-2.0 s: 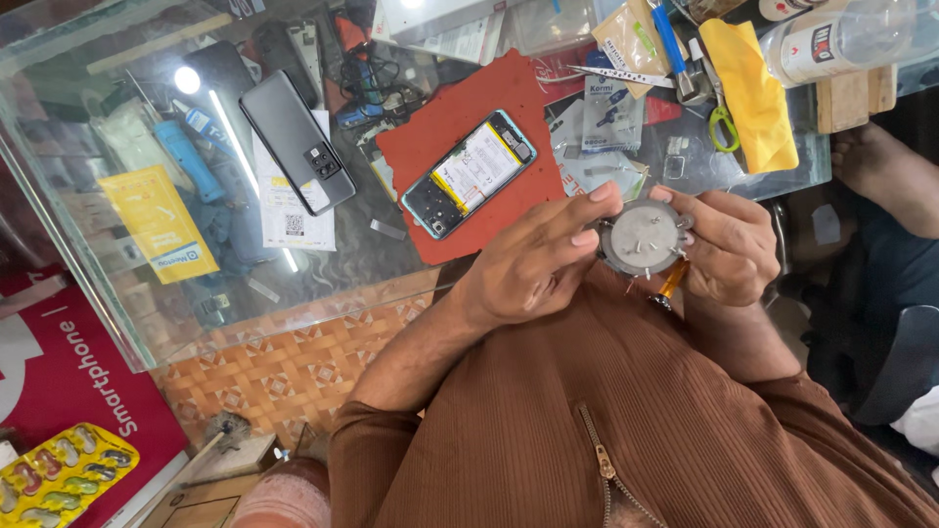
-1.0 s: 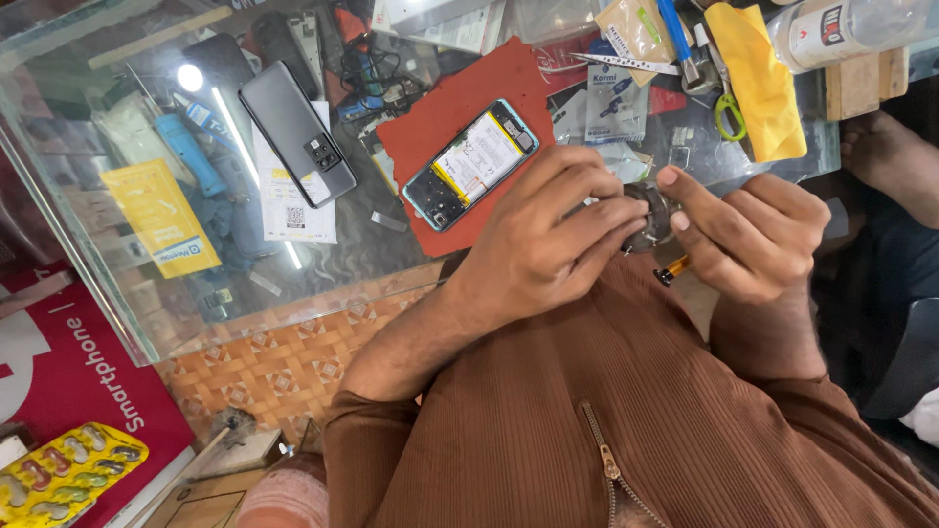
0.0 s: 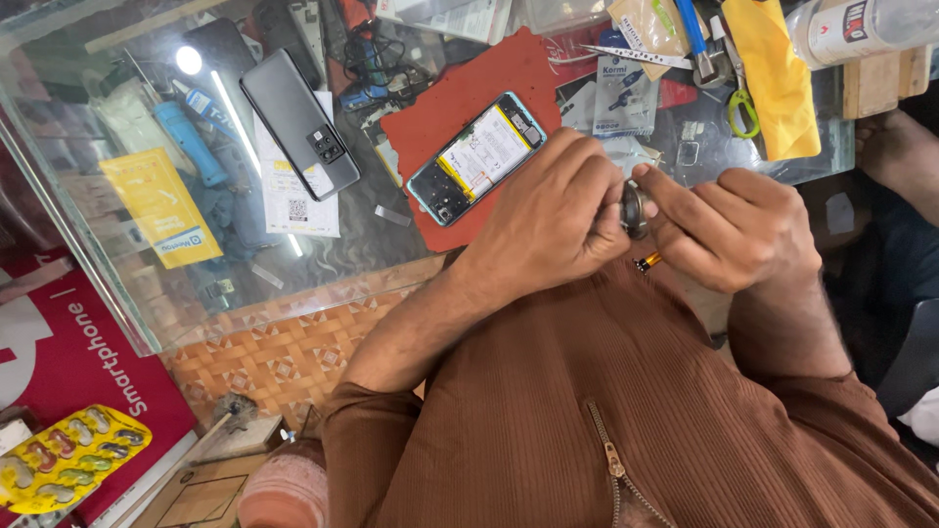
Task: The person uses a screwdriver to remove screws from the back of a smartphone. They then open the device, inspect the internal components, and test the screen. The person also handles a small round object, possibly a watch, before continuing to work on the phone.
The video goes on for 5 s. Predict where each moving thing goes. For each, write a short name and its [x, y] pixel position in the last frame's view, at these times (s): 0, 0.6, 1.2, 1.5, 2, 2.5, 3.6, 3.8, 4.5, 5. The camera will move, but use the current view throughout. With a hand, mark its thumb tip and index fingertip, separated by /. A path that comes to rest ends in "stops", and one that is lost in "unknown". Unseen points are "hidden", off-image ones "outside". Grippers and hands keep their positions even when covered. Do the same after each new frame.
round metal magnetic screw holder: [632, 208] [648, 127] [625, 110] stops
orange precision screwdriver: [651, 260] [690, 117] [645, 163] [627, 213] [598, 207] [566, 125] [556, 119] [558, 119] [554, 131] [604, 78]
teal smartphone with exposed battery: [477, 157] [477, 157] [477, 157] [477, 157] [477, 157] [459, 145] [463, 142] [467, 144] [474, 146] [482, 141]
left hand: [616, 205]/[601, 191] [509, 192]/[475, 172] [539, 202]/[504, 198] [550, 210]/[511, 209] [552, 210]/[516, 209] [526, 143]/[530, 120] [521, 145]/[513, 112] [539, 150]/[522, 114] [538, 152]/[525, 125] [536, 172]/[493, 116]
right hand: [652, 199]/[689, 223] [667, 123]/[681, 118] [633, 159]/[661, 151] [604, 243]/[614, 219] [585, 216]/[640, 197] [567, 132]/[594, 118] [549, 138]/[586, 109] [552, 127]/[580, 101] [543, 146]/[576, 123] [585, 103]/[619, 51]

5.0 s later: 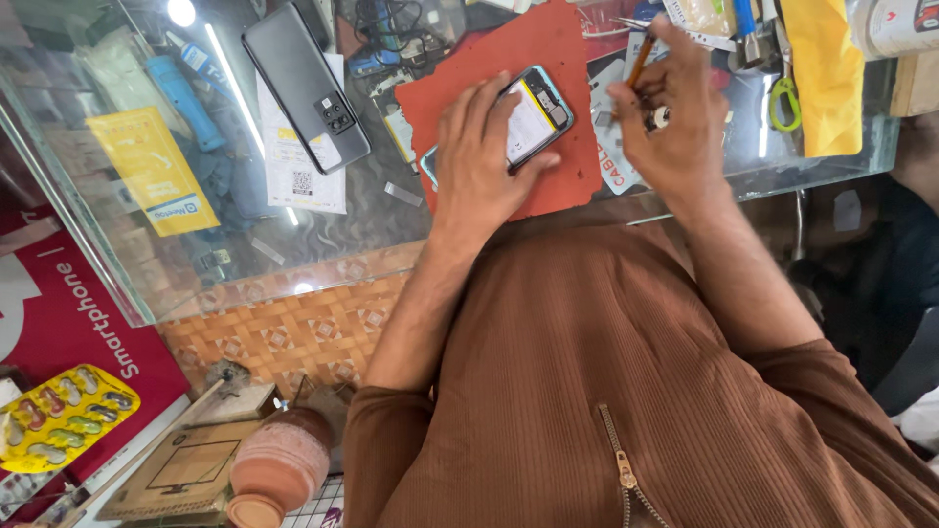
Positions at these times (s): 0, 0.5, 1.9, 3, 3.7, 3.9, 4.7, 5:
orange precision screwdriver: [640, 62] hidden [588, 79] stops
teal smartphone with exposed battery: [506, 126] [506, 126] [422, 161] [473, 132] [505, 96] [505, 97] [499, 97] [496, 98]
left hand: [555, 160]/[515, 96] [499, 180]/[484, 124] [399, 138]/[406, 118] [412, 126]/[433, 77] [499, 131]/[477, 68] [496, 142]/[475, 64] [496, 145]/[461, 49] [492, 155]/[459, 48]
right hand: [615, 88]/[659, 33] [574, 126]/[555, 91] [517, 88]/[495, 77] [536, 162]/[504, 115] [522, 123]/[525, 93] [532, 117]/[524, 87] [516, 135]/[517, 82] [522, 141]/[516, 82]

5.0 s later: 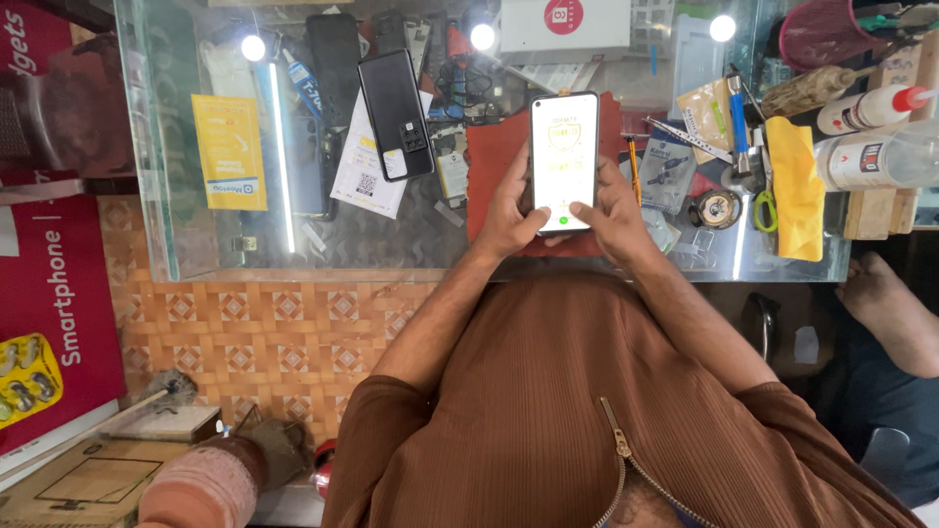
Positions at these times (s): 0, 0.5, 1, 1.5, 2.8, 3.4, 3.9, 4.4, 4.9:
teal smartphone with exposed battery: [563, 163] [561, 166] [551, 178] [551, 202] [555, 193] [555, 197] stops
left hand: [550, 205]/[542, 121] [550, 203]/[544, 120] [556, 151]/[549, 111] [557, 165]/[549, 134] [545, 156]/[540, 135] [548, 163]/[536, 144] [516, 158]/[510, 148] [524, 167]/[512, 153] [539, 169]/[522, 149]
right hand: [570, 203]/[573, 158] [572, 227]/[571, 162] [567, 240]/[562, 175] [589, 198]/[585, 201] [586, 239]/[599, 206] [594, 238]/[603, 209] [595, 263]/[622, 237] [604, 254]/[615, 242] [608, 258]/[614, 246]

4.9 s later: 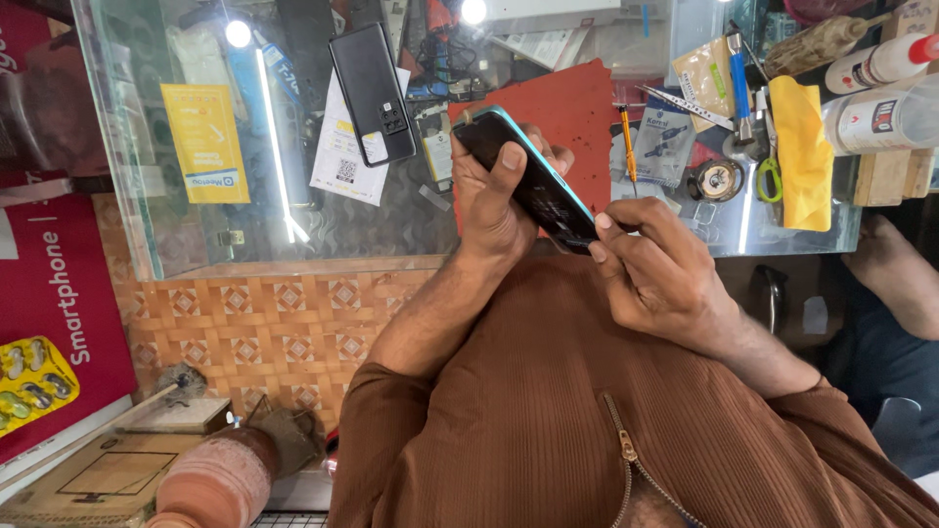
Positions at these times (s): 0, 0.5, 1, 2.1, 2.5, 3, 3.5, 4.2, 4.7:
round metal magnetic screw holder: [716, 179] [716, 179] [716, 179] [716, 179] [716, 179] [716, 179] [716, 179] [728, 199] [727, 228]
teal smartphone with exposed battery: [531, 179] [550, 187] [549, 189] [519, 173] [537, 162] [551, 155] [556, 152] stops
left hand: [519, 148]/[501, 126] [507, 147]/[504, 131] [492, 150]/[501, 131] [421, 158]/[505, 106] [477, 144]/[476, 109] [551, 201]/[540, 149] [548, 197]/[543, 152] stops
right hand: [599, 240]/[604, 227] [577, 273]/[616, 197] [597, 251]/[622, 224] [574, 241]/[566, 226] [582, 190]/[581, 176] [582, 186]/[587, 174] [698, 185]/[764, 155] [721, 229]/[757, 175] [727, 264]/[766, 194]

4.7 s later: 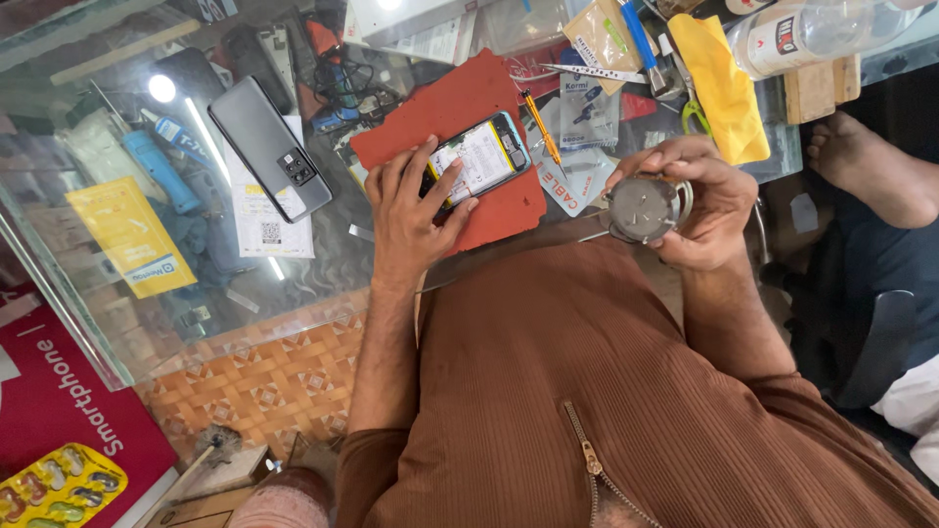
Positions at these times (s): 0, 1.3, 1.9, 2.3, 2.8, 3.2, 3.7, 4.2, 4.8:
round metal magnetic screw holder: [646, 207] [692, 210] [614, 222] [597, 226] [573, 224] [618, 168] [627, 152] [636, 134] [636, 134]
orange precision screwdriver: [543, 131] [543, 131] [543, 131] [543, 131] [543, 131] [543, 131] [543, 131] [564, 120] [540, 207]
right hand: [656, 241]/[671, 167] [698, 245]/[718, 168] [641, 238]/[607, 184] [620, 237]/[590, 181] [582, 249]/[581, 183] [606, 185]/[617, 143] [598, 152]/[613, 112] [568, 143]/[577, 120] [535, 216]/[567, 185]

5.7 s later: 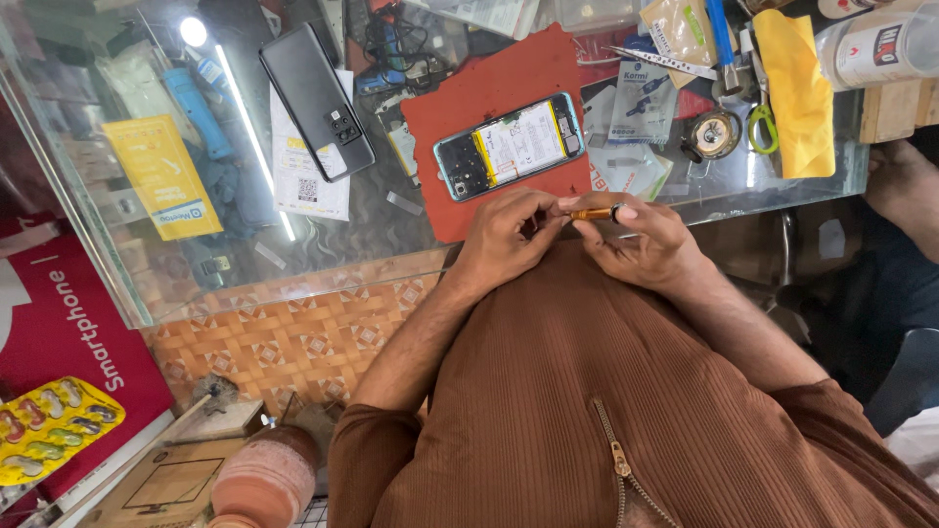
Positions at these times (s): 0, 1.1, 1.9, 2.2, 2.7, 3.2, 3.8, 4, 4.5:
orange precision screwdriver: [591, 214] [604, 162] [600, 147] [599, 148] [596, 149] [588, 154] [586, 147] [590, 148] [593, 144]
left hand: [562, 218]/[558, 207] [573, 174]/[574, 159] [552, 172]/[571, 153] [549, 164]/[565, 142] [565, 164]/[558, 122] [566, 163]/[554, 118] [566, 167]/[553, 120] [566, 166]/[555, 121] [562, 164]/[553, 148]
right hand: [580, 222]/[620, 207] [598, 173]/[634, 161] [599, 160]/[633, 143] [598, 159]/[634, 139] [594, 159]/[626, 141] [575, 162]/[603, 148] [578, 162]/[615, 137] stops

